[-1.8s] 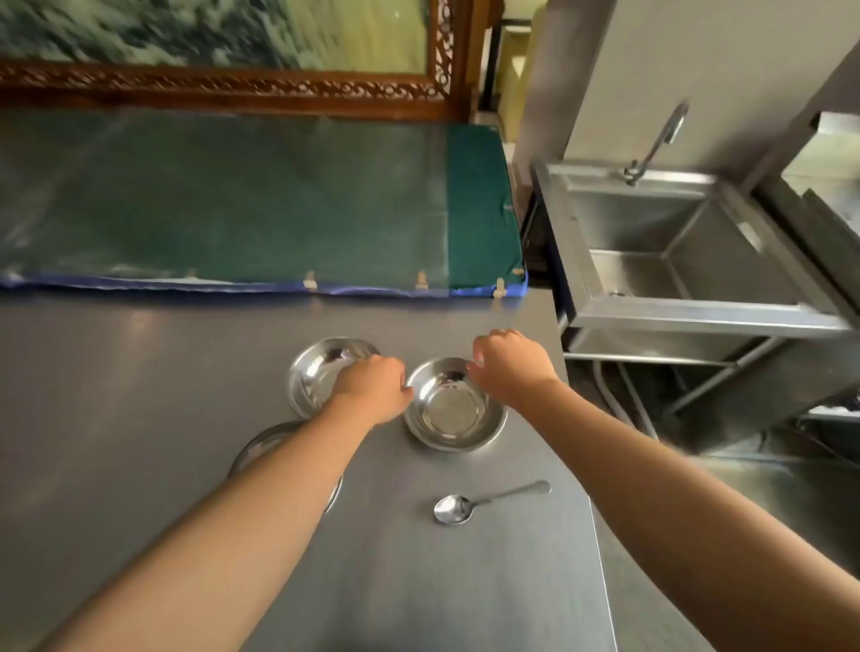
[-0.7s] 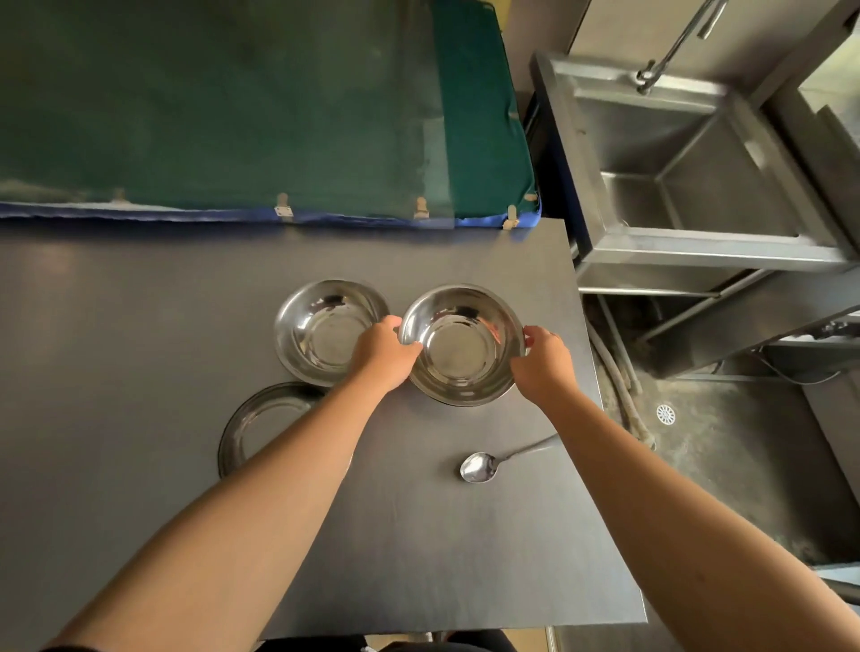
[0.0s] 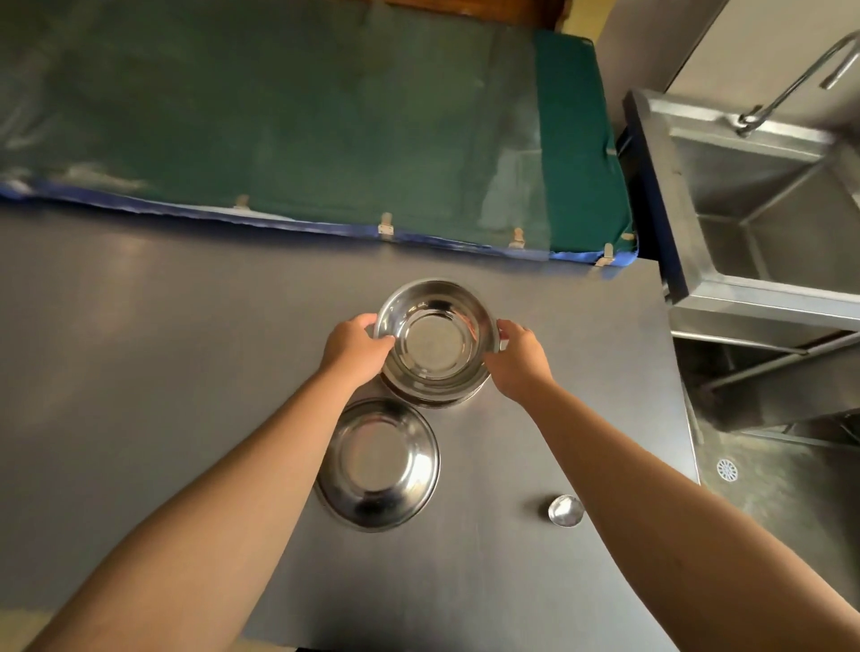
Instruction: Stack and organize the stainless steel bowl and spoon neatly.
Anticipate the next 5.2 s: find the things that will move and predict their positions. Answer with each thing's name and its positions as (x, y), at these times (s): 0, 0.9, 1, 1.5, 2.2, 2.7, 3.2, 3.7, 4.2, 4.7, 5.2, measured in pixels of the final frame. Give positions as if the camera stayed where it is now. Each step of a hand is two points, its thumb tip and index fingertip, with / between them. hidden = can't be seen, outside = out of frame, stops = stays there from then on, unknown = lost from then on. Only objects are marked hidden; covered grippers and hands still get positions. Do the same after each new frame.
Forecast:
stainless steel bowl: (434, 339) (472, 378) (485, 389) (504, 414) (480, 429) (480, 429) (480, 429) (480, 429) (480, 429) (480, 429) hidden
stainless steel bowl: (435, 401) (470, 430) (482, 442) hidden hidden hidden hidden hidden hidden hidden hidden
stainless steel bowl: (378, 461) (378, 461) (378, 461) (378, 461) (358, 475) (359, 474) (325, 469) (269, 411) (445, 371) (519, 401) (513, 407)
left hand: (391, 336)/(382, 317) (408, 386)/(422, 361) (422, 394)/(429, 365) (439, 402)/(430, 378) (344, 455)/(307, 426) (348, 431)/(322, 423) (314, 418)/(310, 432) (255, 350)/(272, 375) (389, 357)/(390, 332) (459, 391)/(467, 385) (459, 409)/(469, 387)
right hand: (492, 352)/(484, 334) (535, 401)/(517, 384) (549, 412)/(531, 393) (545, 425)/(558, 403) (381, 476)/(416, 446) (397, 439)/(435, 453) (392, 440)/(387, 449) (334, 388)/(341, 401) (501, 383)/(528, 345) (561, 411)/(564, 390) (560, 417)/(561, 401)

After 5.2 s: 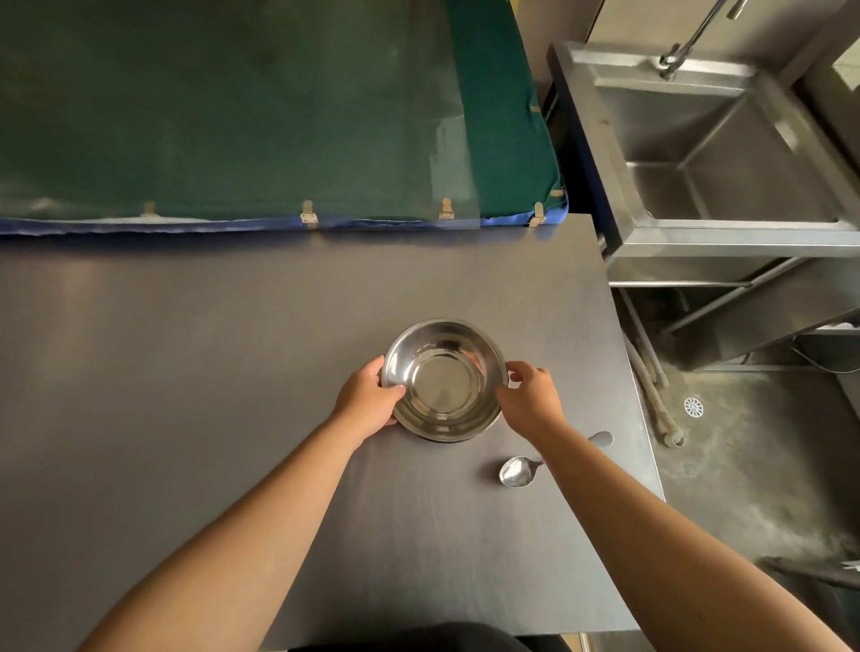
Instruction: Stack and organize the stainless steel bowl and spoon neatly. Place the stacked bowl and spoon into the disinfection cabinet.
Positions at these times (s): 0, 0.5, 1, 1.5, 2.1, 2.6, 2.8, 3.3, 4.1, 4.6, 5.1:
stainless steel bowl: (443, 379) (445, 381) (441, 389) (435, 396) (410, 409) (400, 412) (401, 412) (410, 409) (416, 397) (580, 425) outside
stainless steel spoon: (536, 465) (536, 465) (546, 473) (511, 465) (423, 415) (403, 414) (402, 415) (425, 427) stops
left hand: (399, 390)/(407, 366) (390, 399)/(391, 354) (385, 410)/(379, 361) (378, 417)/(374, 374) (358, 421)/(353, 387) (353, 419)/(337, 386) (348, 411)/(336, 380) (357, 399)/(345, 367) (356, 389)/(362, 361) (506, 382)/(517, 352) outside
right hand: (501, 382)/(503, 366) (545, 415)/(532, 399) (560, 469)/(553, 468) (527, 463)/(527, 465) (458, 419)/(453, 423) (420, 415)/(427, 410) (426, 412)/(428, 405) (473, 403)/(476, 374) (487, 418)/(477, 399) (685, 477)/(682, 461) outside

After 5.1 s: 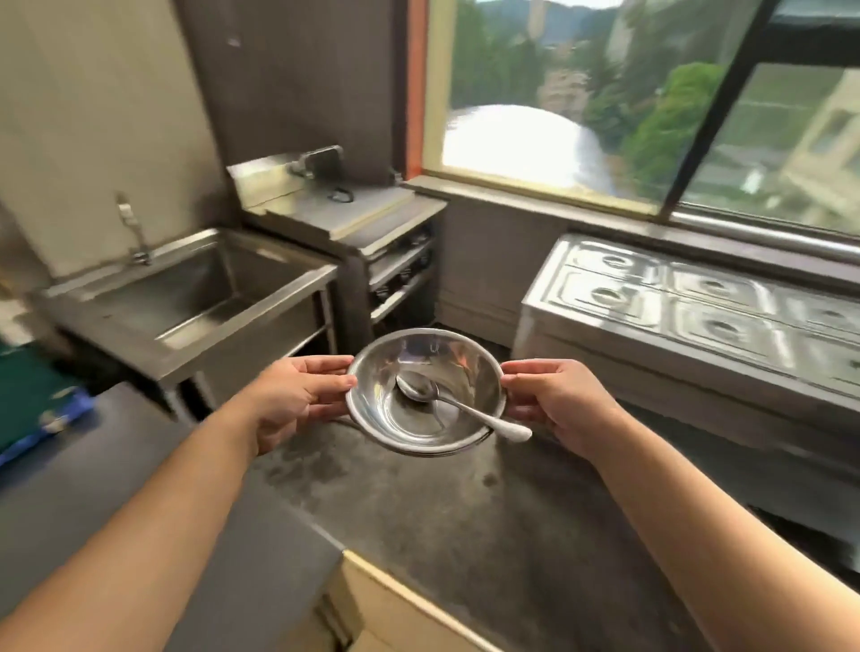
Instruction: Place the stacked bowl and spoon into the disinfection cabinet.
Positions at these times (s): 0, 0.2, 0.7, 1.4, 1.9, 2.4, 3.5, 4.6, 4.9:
stainless steel bowl: (426, 391) (597, 376) outside outside outside outside outside hidden hidden
stainless steel spoon: (458, 405) (458, 405) (458, 405) (458, 405) (458, 405) (458, 405) (458, 405) outside outside
left hand: (353, 387)/(357, 371) (523, 358)/(524, 344) outside outside outside outside outside outside outside
right hand: (502, 388)/(493, 378) (680, 387)/(672, 378) outside outside outside unknown

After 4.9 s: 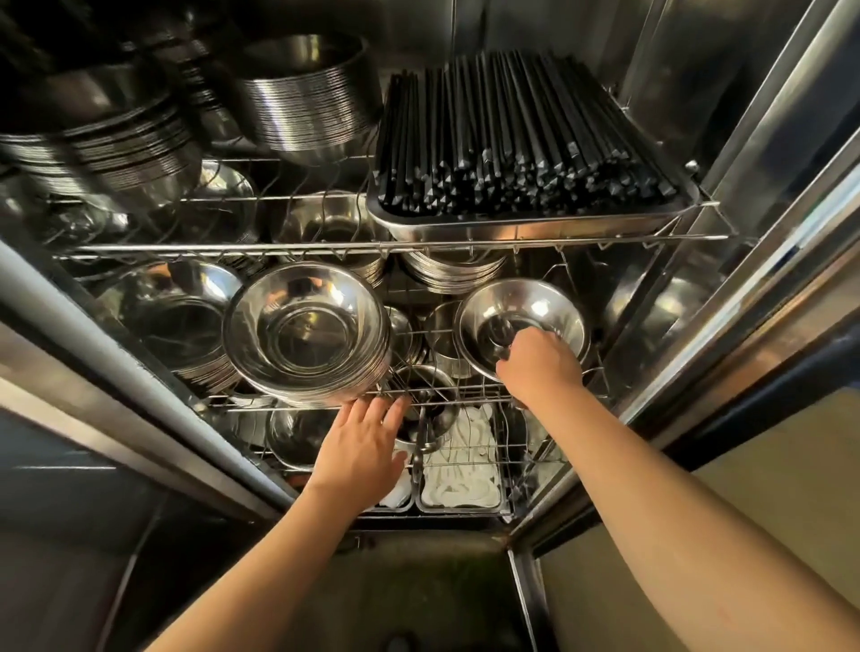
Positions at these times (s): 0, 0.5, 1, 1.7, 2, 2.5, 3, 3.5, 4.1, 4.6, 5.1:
stainless steel bowl: (519, 328) (519, 328) (519, 328) (519, 328) (519, 328) (519, 328) (519, 328) (506, 337) (465, 348) stops
stainless steel spoon: (504, 339) (469, 363) (452, 452) hidden hidden hidden hidden hidden hidden hidden hidden
left hand: (412, 450)/(403, 390) (411, 450)/(402, 390) (381, 456)/(399, 389) (387, 456)/(399, 390) (395, 460)/(399, 393) (415, 451)/(402, 386) (492, 394)/(474, 337) (500, 395)/(482, 338) (454, 399)/(435, 345) (448, 409)/(416, 361) (431, 379)/(414, 378)
right hand: (509, 360)/(516, 364) (493, 387)/(498, 407) (473, 473)/(482, 487) (442, 431)/(446, 424) (430, 440)/(442, 430) (452, 440)/(457, 436) (510, 393)/(534, 342) (517, 403)/(542, 327) (477, 410)/(510, 342) (503, 331)/(525, 304) (519, 325)/(512, 325)

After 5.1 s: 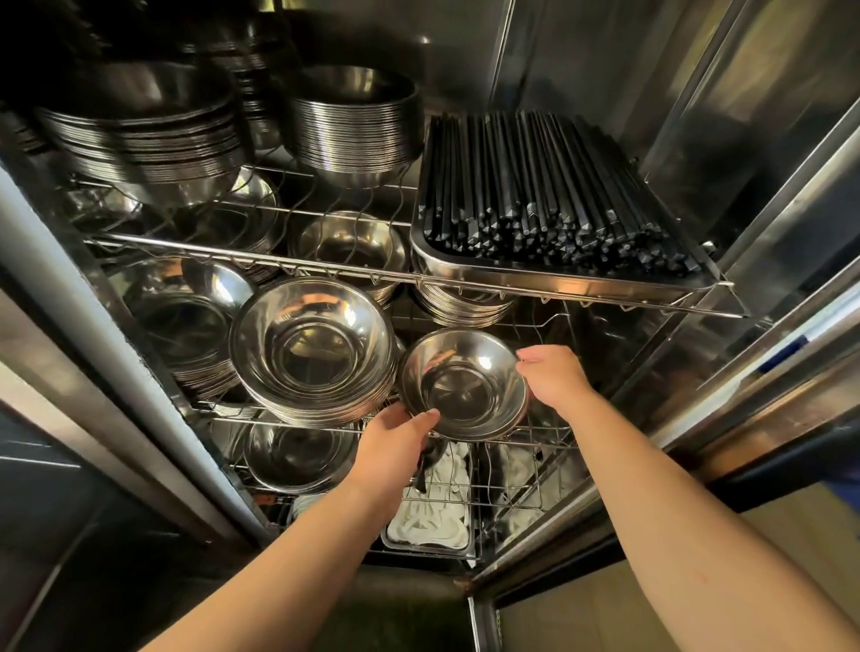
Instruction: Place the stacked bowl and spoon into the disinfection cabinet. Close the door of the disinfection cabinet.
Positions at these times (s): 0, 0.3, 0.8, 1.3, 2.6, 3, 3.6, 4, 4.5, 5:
glass disinfection cabinet door: (793, 544) (793, 544) (793, 544) (793, 544) hidden hidden hidden hidden (149, 640) (270, 429)
left hand: (436, 412)/(419, 408) (432, 409)/(425, 399) (431, 439)/(407, 392) (447, 506)/(438, 457) unknown
right hand: (522, 368)/(515, 367) (523, 373)/(517, 364) (524, 378)/(531, 363) (549, 471)/(554, 456) unknown

